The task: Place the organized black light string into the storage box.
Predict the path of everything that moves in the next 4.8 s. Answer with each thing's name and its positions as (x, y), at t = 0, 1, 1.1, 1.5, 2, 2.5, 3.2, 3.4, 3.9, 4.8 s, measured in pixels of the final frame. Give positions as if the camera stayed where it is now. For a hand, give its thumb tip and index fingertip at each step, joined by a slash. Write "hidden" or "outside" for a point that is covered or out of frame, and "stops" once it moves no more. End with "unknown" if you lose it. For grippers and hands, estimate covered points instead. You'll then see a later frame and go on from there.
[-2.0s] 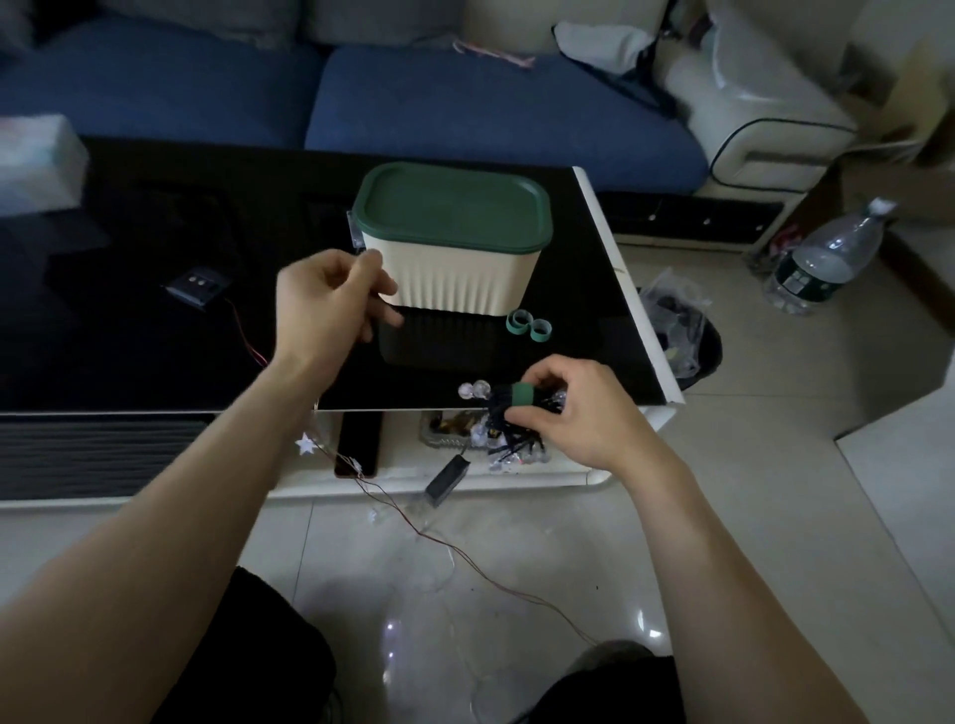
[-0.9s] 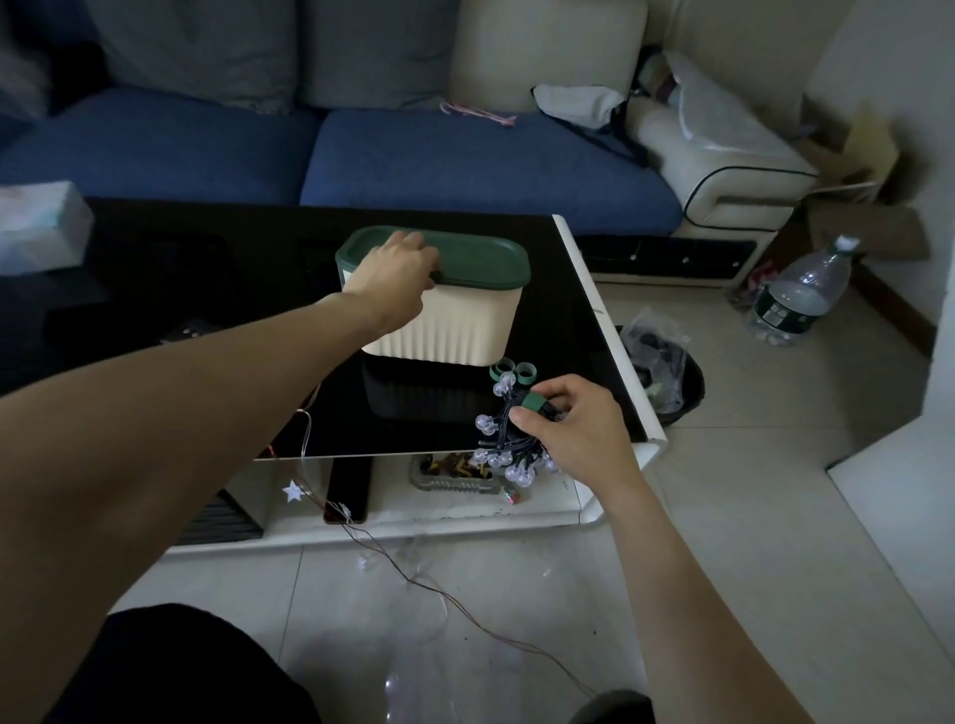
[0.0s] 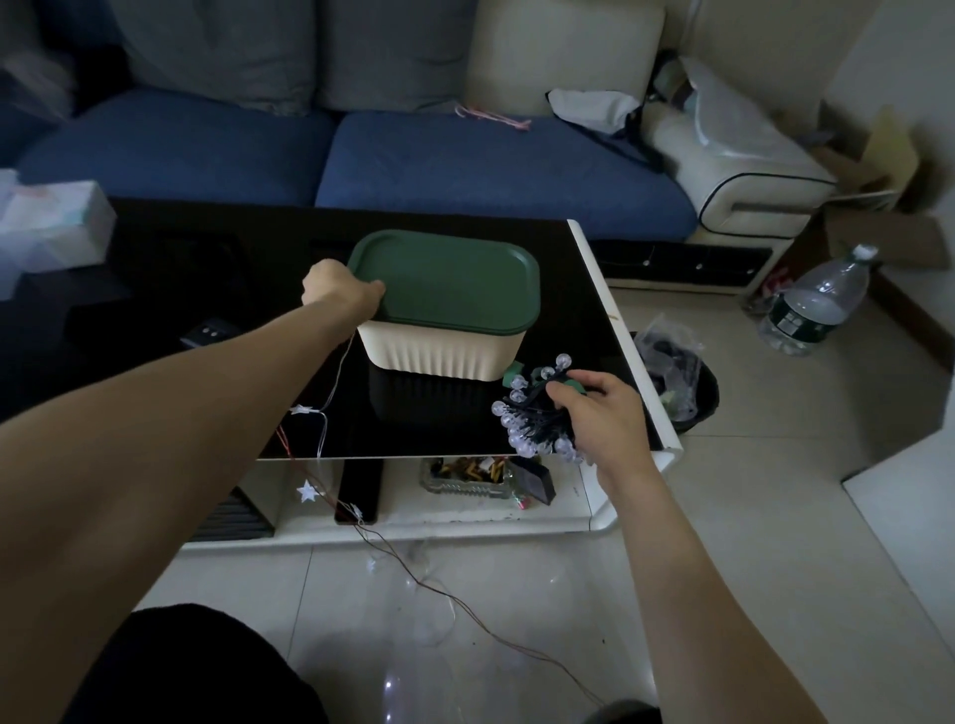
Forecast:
black light string with clear bulbs: (540, 412) (487, 408) (488, 408) (490, 407) (500, 412) (510, 409) (458, 238) (430, 165) (396, 262) (377, 89)
cream storage box: (443, 342) (413, 377) (413, 377) (412, 377) (409, 380) (414, 358) (303, 322) stops
green box lid: (445, 281) (430, 311) (430, 311) (433, 296) (421, 307) (398, 250) (268, 208) (246, 212) (255, 239) (237, 219)
left hand: (381, 285)/(351, 294) (340, 300)/(357, 309) (337, 305)/(360, 305) (346, 311)/(345, 278) (326, 311)/(330, 311) (295, 292)/(318, 302) (246, 319)/(267, 317) (239, 326)/(250, 324) (242, 337)/(244, 334) (246, 328)/(248, 322)
right hand: (548, 385)/(561, 375) (515, 335)/(517, 337) (519, 338)/(523, 342) (521, 337)/(523, 339) (519, 333)/(519, 342) (499, 345)/(530, 335) (461, 195)/(463, 180) (437, 101)/(433, 99) (394, 237)/(389, 220) (402, 29)/(388, 38)

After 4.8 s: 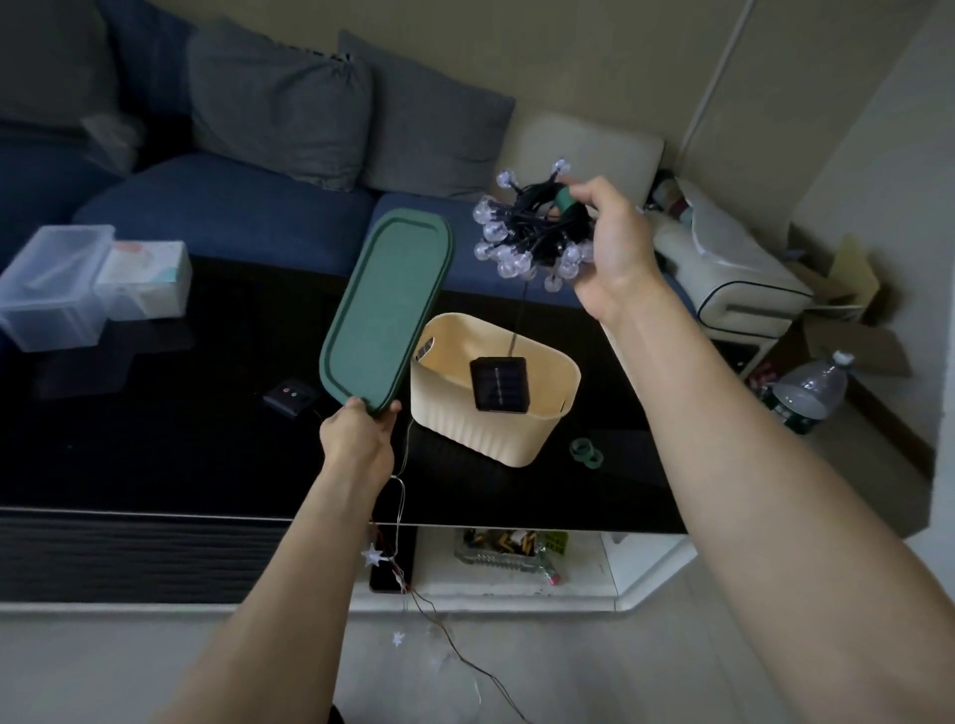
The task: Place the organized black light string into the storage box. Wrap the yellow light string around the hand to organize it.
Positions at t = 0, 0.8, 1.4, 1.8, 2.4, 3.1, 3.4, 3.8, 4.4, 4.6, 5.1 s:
black light string with clear bulbs: (534, 231) (470, 362) (476, 383) stops
cream storage box: (492, 393) (492, 393) (504, 387) (505, 413) (517, 390) stops
green box lid: (386, 311) (370, 315) (382, 327) (466, 316) (670, 400) (625, 415) stops
red-orange wire light string with black solar panel: (293, 397) (293, 397) (293, 397) (293, 397) (293, 397) (293, 397) (370, 510) (355, 504) (398, 447) (434, 432) (559, 552)
left hand: (364, 399)/(371, 395) (346, 403)/(358, 399) (347, 404)/(356, 401) (375, 369)/(375, 358) (471, 425)/(459, 377) (369, 467)/(391, 448) (359, 492)/(349, 449) (328, 501)/(332, 492) (347, 422)/(352, 434) (395, 406)/(396, 413) (539, 533)/(524, 541)
right hand: (565, 196)/(548, 198) (473, 348)/(471, 331) (506, 410)/(488, 395) (525, 321)/(520, 325) (665, 421)/(654, 423) (605, 473)/(600, 477) (552, 497)/(546, 502) (524, 539)/(523, 547) (519, 538)/(516, 542) (514, 502)/(509, 479) (536, 523)/(535, 531)

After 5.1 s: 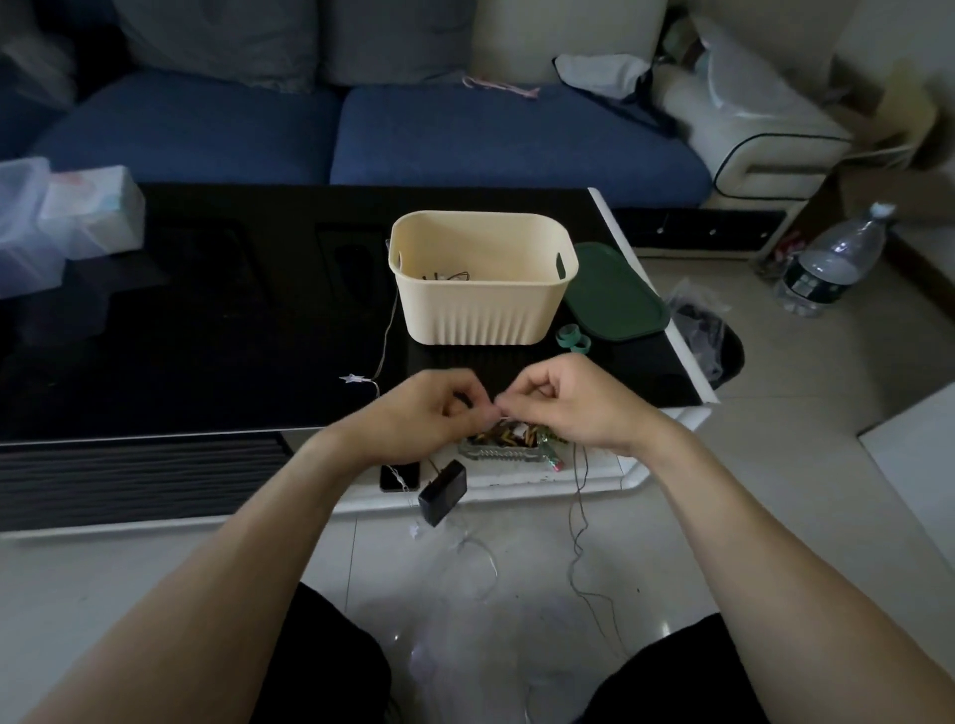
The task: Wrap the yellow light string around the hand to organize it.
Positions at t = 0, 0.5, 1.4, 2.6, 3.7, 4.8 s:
red-orange wire light string with black solar panel: (485, 415) (565, 378) (543, 370) (603, 401) (568, 418) (580, 373)
left hand: (500, 411)/(487, 421) (518, 395)/(492, 425) (464, 354)/(471, 368) (555, 411)/(555, 443) (579, 409)/(556, 396) (532, 352)/(542, 368)
right hand: (496, 401)/(497, 410) (633, 358)/(643, 373) (748, 408)/(746, 423) (574, 400)/(570, 421) (532, 443)/(543, 467) (587, 379)/(594, 404)

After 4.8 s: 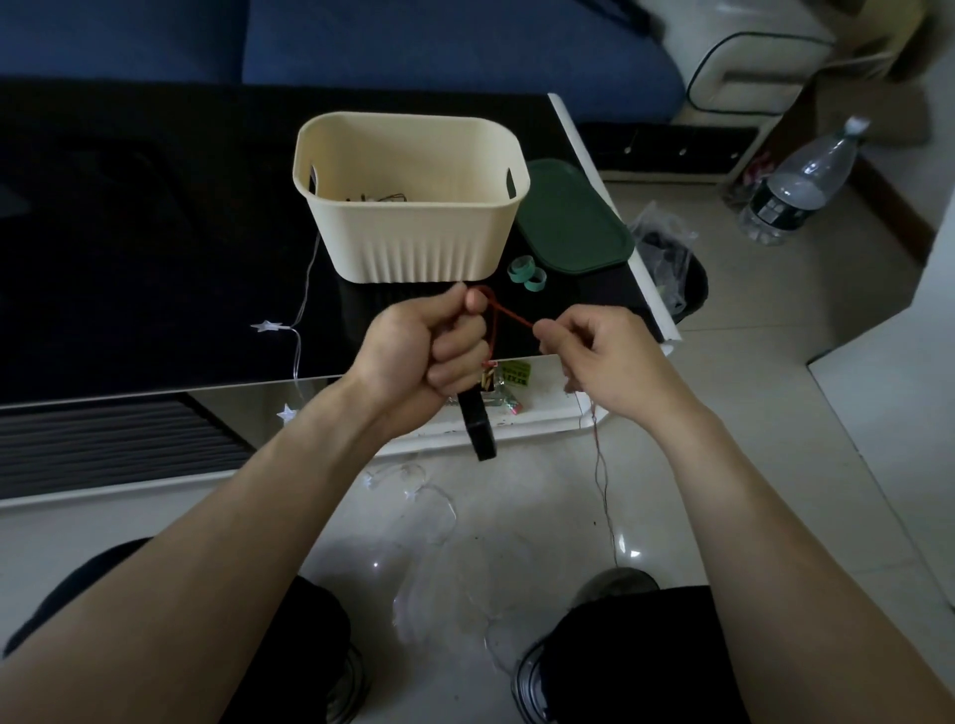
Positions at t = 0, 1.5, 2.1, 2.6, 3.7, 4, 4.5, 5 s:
red-orange wire light string with black solar panel: (491, 325) (511, 350) (506, 343) (473, 346) (498, 381) (491, 369) (501, 369) (502, 341)
left hand: (469, 291)/(479, 310) (503, 359)/(528, 373) (495, 321)/(530, 330) (478, 287)/(504, 300) (498, 359)/(494, 392) (498, 356)/(495, 395) (504, 324)/(517, 359) (499, 313)/(489, 348)
right hand: (537, 321)/(544, 350) (559, 306)/(545, 319) (553, 302)/(547, 317) (478, 395)/(476, 409) (507, 355)/(503, 355) (535, 328)/(537, 328) (535, 305)/(488, 319) (518, 327)/(510, 344)

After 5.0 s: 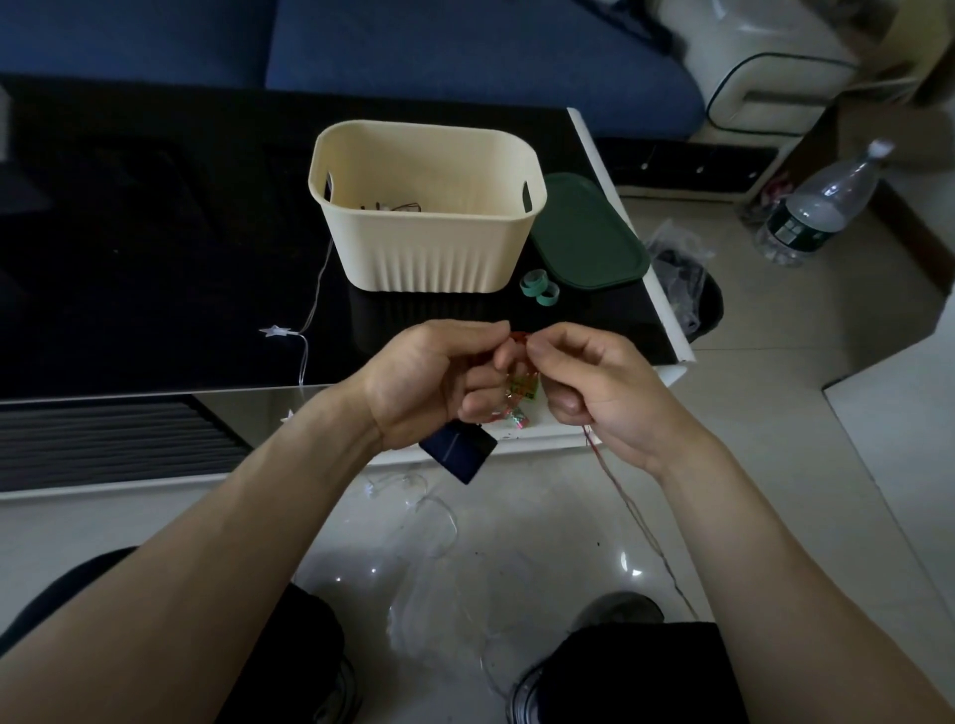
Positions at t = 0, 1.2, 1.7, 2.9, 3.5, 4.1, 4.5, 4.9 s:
red-orange wire light string with black solar panel: (512, 358) (518, 394) (457, 345) (514, 407) (448, 335) (498, 432) (543, 425) (511, 393)
left hand: (510, 330)/(498, 366) (508, 358)/(496, 378) (448, 279)/(482, 288) (522, 379)/(545, 420) (441, 270)/(484, 289) (560, 384)/(577, 416) (544, 430)/(554, 470) (501, 375)/(529, 424)
right hand: (529, 345)/(520, 362) (531, 357)/(519, 372) (531, 383)/(523, 397) (533, 367)/(550, 396) (503, 418)/(503, 436) (537, 428)/(542, 396) (573, 417)/(576, 411) (530, 391)/(544, 409)

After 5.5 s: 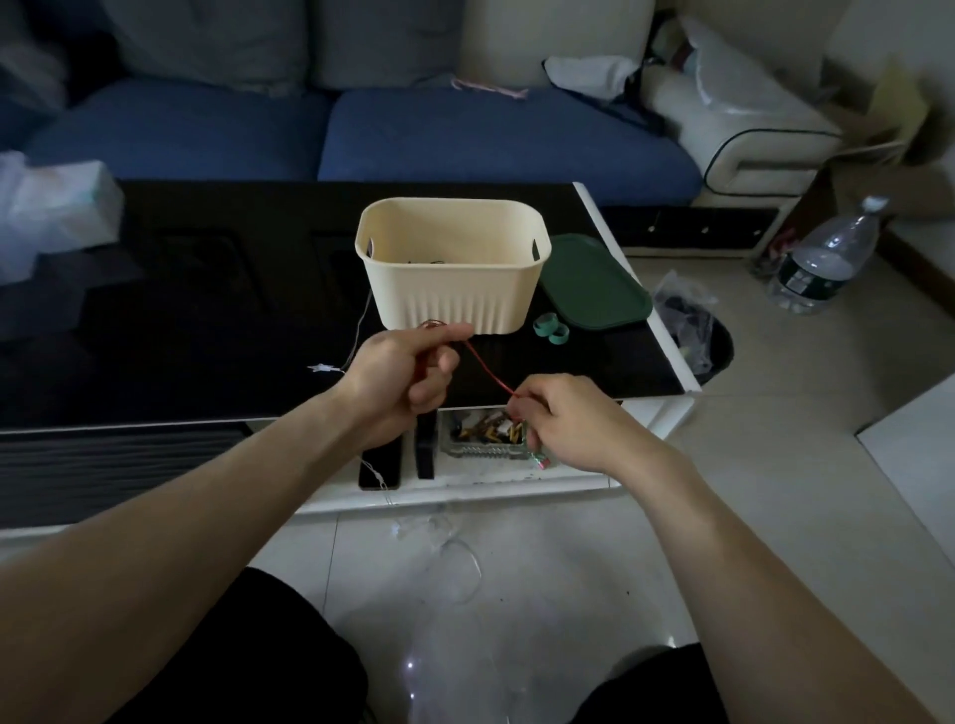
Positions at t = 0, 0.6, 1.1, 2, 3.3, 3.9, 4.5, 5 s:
red-orange wire light string with black solar panel: (443, 348) (441, 376) (474, 421) (480, 461) (507, 389) (470, 382) (504, 448) (507, 442)
left hand: (452, 338)/(471, 338) (437, 338)/(472, 362) (475, 404)/(499, 446) (514, 383)/(541, 430) (497, 355)/(506, 374) (465, 328)/(505, 344) (542, 387)/(567, 452) (529, 417)/(549, 453)
right hand: (513, 398)/(506, 413) (545, 394)/(538, 416) (578, 341)/(564, 359) (486, 435)/(497, 454) (554, 387)/(564, 422) (499, 454)/(514, 478) (508, 456)/(527, 442) (544, 421)/(558, 427)

